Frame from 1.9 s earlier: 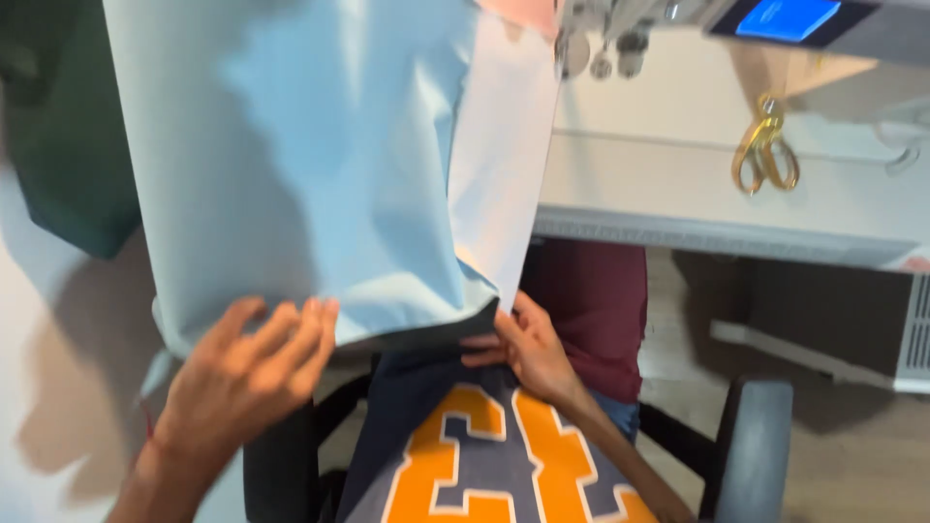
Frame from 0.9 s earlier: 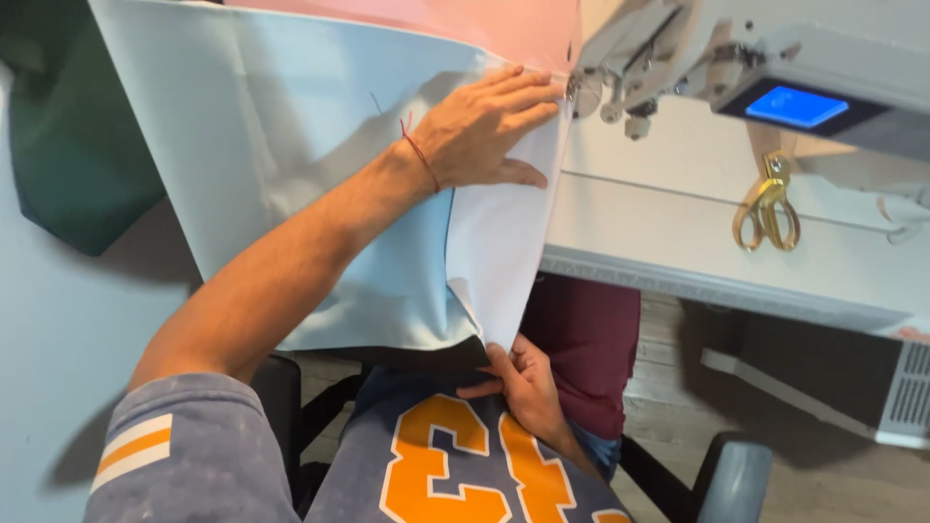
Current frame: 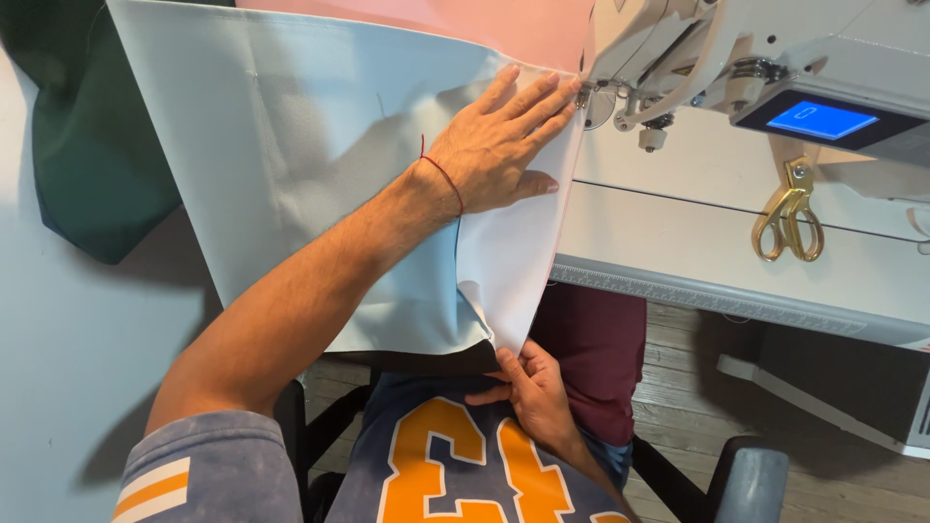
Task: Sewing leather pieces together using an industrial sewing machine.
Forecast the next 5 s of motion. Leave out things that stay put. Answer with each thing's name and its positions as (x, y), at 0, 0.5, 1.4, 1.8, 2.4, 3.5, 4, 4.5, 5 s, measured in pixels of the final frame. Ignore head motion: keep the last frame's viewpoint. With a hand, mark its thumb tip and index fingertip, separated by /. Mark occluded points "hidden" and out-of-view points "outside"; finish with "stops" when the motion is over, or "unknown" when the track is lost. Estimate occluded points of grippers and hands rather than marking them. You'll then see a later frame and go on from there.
light blue and pink leather bag piece: (363, 182) (364, 168) (362, 149) (367, 147) (365, 146) (372, 135) (380, 116) (370, 119) (367, 120)
left hand: (554, 190)/(571, 102) (558, 176)/(572, 86) (558, 146)/(577, 64) (564, 133)/(579, 75) (559, 160)/(580, 70) (577, 129)/(582, 54) (569, 85)/(611, 1) (573, 61)/(609, 7) (575, 63)/(587, 27)
right hand: (505, 350)/(485, 339) (509, 338)/(491, 331) (509, 322)/(492, 304) (518, 321)/(496, 305) (511, 314)/(493, 303) (516, 311)/(493, 306) (521, 307)/(503, 305) (516, 309)/(498, 307) (513, 311)/(500, 312)

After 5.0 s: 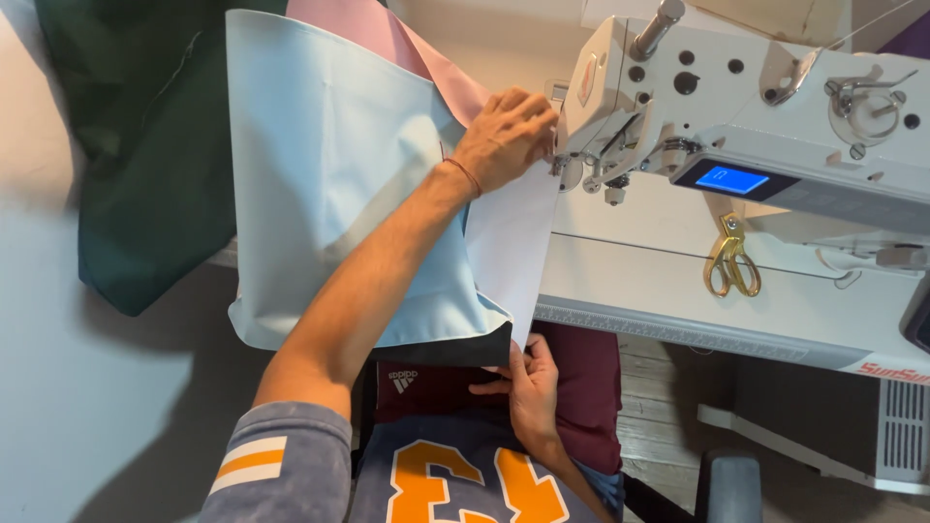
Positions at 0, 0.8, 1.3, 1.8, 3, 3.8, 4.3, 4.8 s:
light blue and pink leather bag piece: (385, 186) (380, 185) (384, 176) (389, 164) (394, 140) (393, 143) (384, 140) (392, 126)
left hand: (547, 140)/(554, 115) (546, 130)/(548, 118) (551, 123)/(557, 105) (559, 108)/(559, 93) (568, 86)/(563, 76) (569, 83)/(574, 68) (552, 81)/(560, 64) (577, 73)/(567, 53)
right hand: (512, 341)/(500, 344) (517, 341)/(510, 352) (518, 335)/(512, 352) (521, 324)/(513, 341) (560, 337)/(553, 341) (509, 338)/(523, 297) (506, 336)/(527, 288) (509, 323)/(531, 272)

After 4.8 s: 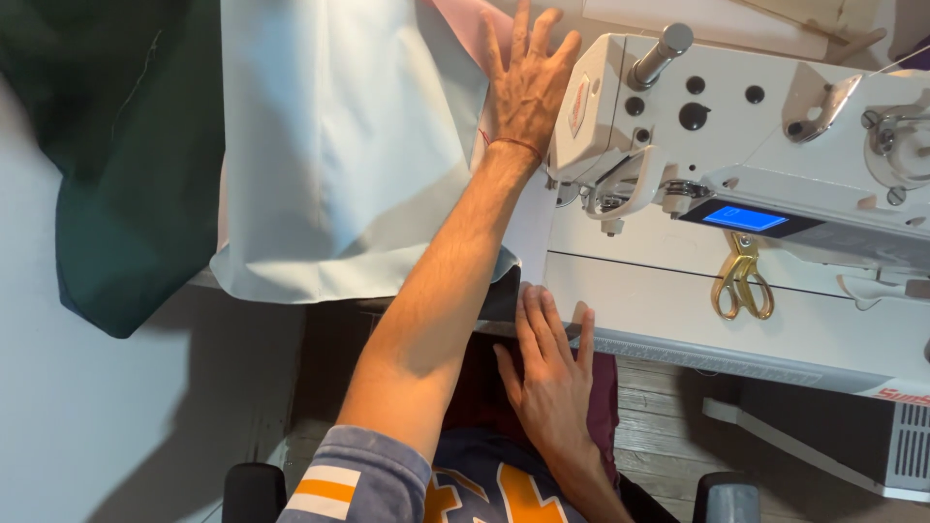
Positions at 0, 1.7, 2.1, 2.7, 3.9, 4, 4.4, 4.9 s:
light blue and pink leather bag piece: (371, 138) (361, 107) (361, 119) (365, 140) (356, 153) (357, 152) (359, 141) (358, 151)
left hand: (581, 68)/(570, 44) (551, 20)/outside (552, 25)/(550, 3) (533, 157)/(534, 113) (540, 158)/(540, 152) (540, 152)/(547, 141) (540, 147)/(543, 142) (530, 146)/(537, 143)
right hand: (500, 350)/(523, 299) (496, 311)/(531, 254) (504, 307)/(533, 253) (481, 326)/(513, 274) (524, 311)/(524, 271) (527, 314)/(522, 270) (521, 322)/(520, 280) (521, 322)/(522, 279)

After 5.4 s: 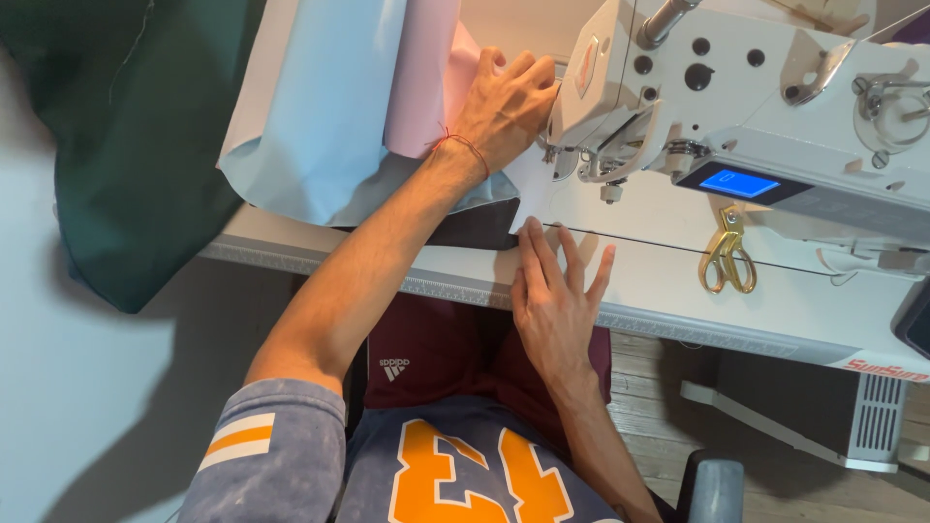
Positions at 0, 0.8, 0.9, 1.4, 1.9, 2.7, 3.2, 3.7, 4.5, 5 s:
light blue and pink leather bag piece: (366, 105) (365, 101) (365, 98) (368, 87) (377, 70) (378, 77) (374, 68) (358, 75) (376, 79) (372, 85)
gold-handled scissors: (728, 240) (728, 240) (728, 240) (728, 240) (728, 240) (728, 240) (728, 240) (728, 240) (727, 251) (732, 297)
left hand: (541, 104)/(547, 103) (542, 95)/(556, 91) (545, 93)/(556, 90) (555, 81)/(563, 80) (564, 85)/(572, 76) (558, 90)/(560, 82) (551, 88)/(557, 77) (541, 100)/(545, 85) (548, 214)/(548, 211) (548, 234)/(539, 233)
right hand: (524, 276)/(528, 232) (524, 268)/(529, 223) (524, 268)/(530, 222) (516, 257)/(531, 213) (525, 261)/(543, 223) (542, 277)/(546, 243) (531, 240)/(564, 191) (575, 267)/(583, 260) (719, 289)/(738, 268) (705, 330)/(761, 331)

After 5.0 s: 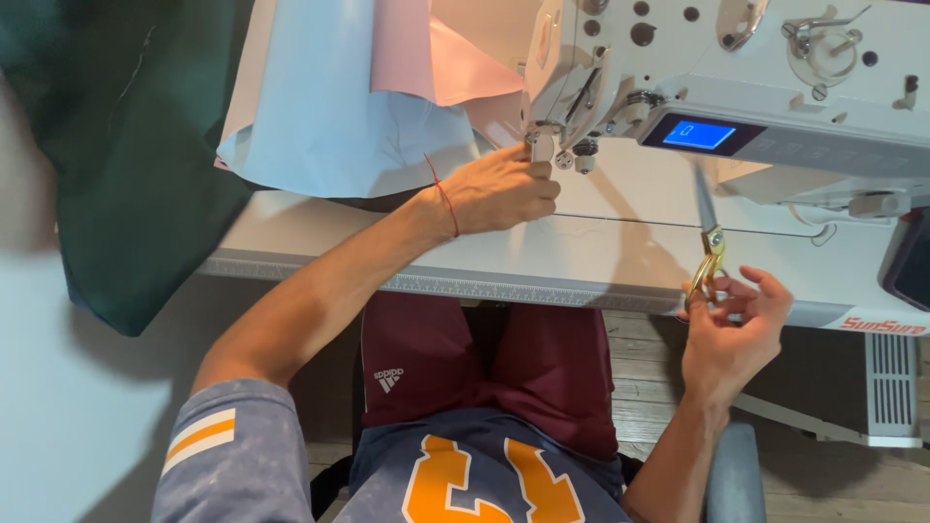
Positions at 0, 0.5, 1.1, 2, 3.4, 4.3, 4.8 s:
gold-handled scissors: (712, 250) (628, 288) (573, 231) (594, 250) (707, 219) stops
left hand: (535, 210)/(526, 210) (547, 182)/(549, 175) (553, 192)/(549, 189) (556, 190)/(559, 181) (494, 216)/(508, 197) (489, 188)/(498, 182) (489, 183)/(497, 181)
right hand: (692, 283)/(743, 274) (629, 329)/(652, 290) (574, 277)/(596, 237) (590, 295)/(614, 259) (582, 240)/(595, 222) (525, 215)/(520, 179) (523, 217)/(522, 177)

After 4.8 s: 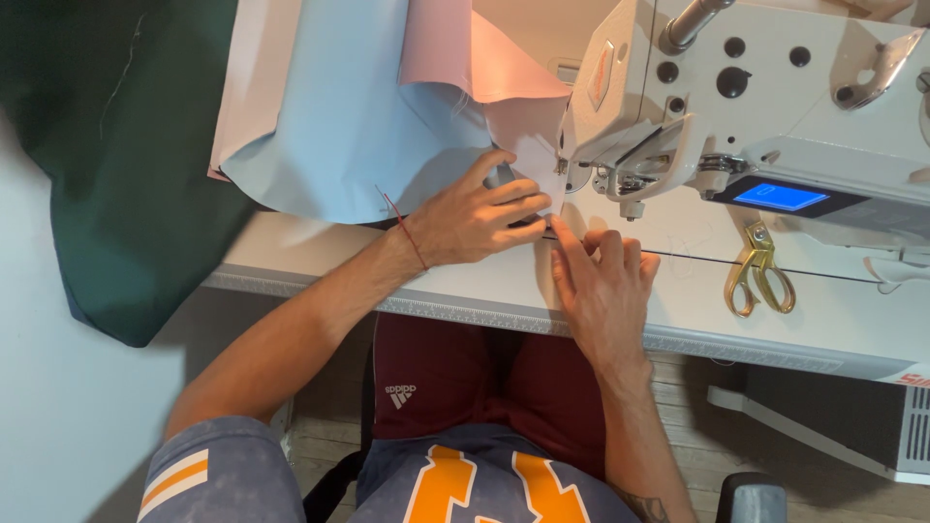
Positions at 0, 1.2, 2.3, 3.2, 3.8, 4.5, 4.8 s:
light blue and pink leather bag piece: (385, 99) (390, 81) (393, 64) stops
left hand: (521, 223)/(531, 221) (529, 200)/(547, 203) (541, 182)/(559, 178) (548, 176)/(562, 164) (548, 185)/(554, 174) (546, 176)/(550, 170) (547, 176)/(547, 170)
right hand: (557, 261)/(560, 220) (555, 250)/(567, 207) (567, 237)/(588, 191) (680, 269)/(687, 259) (720, 273)/(730, 269) (804, 278)/(868, 260) (779, 279)/(862, 267)

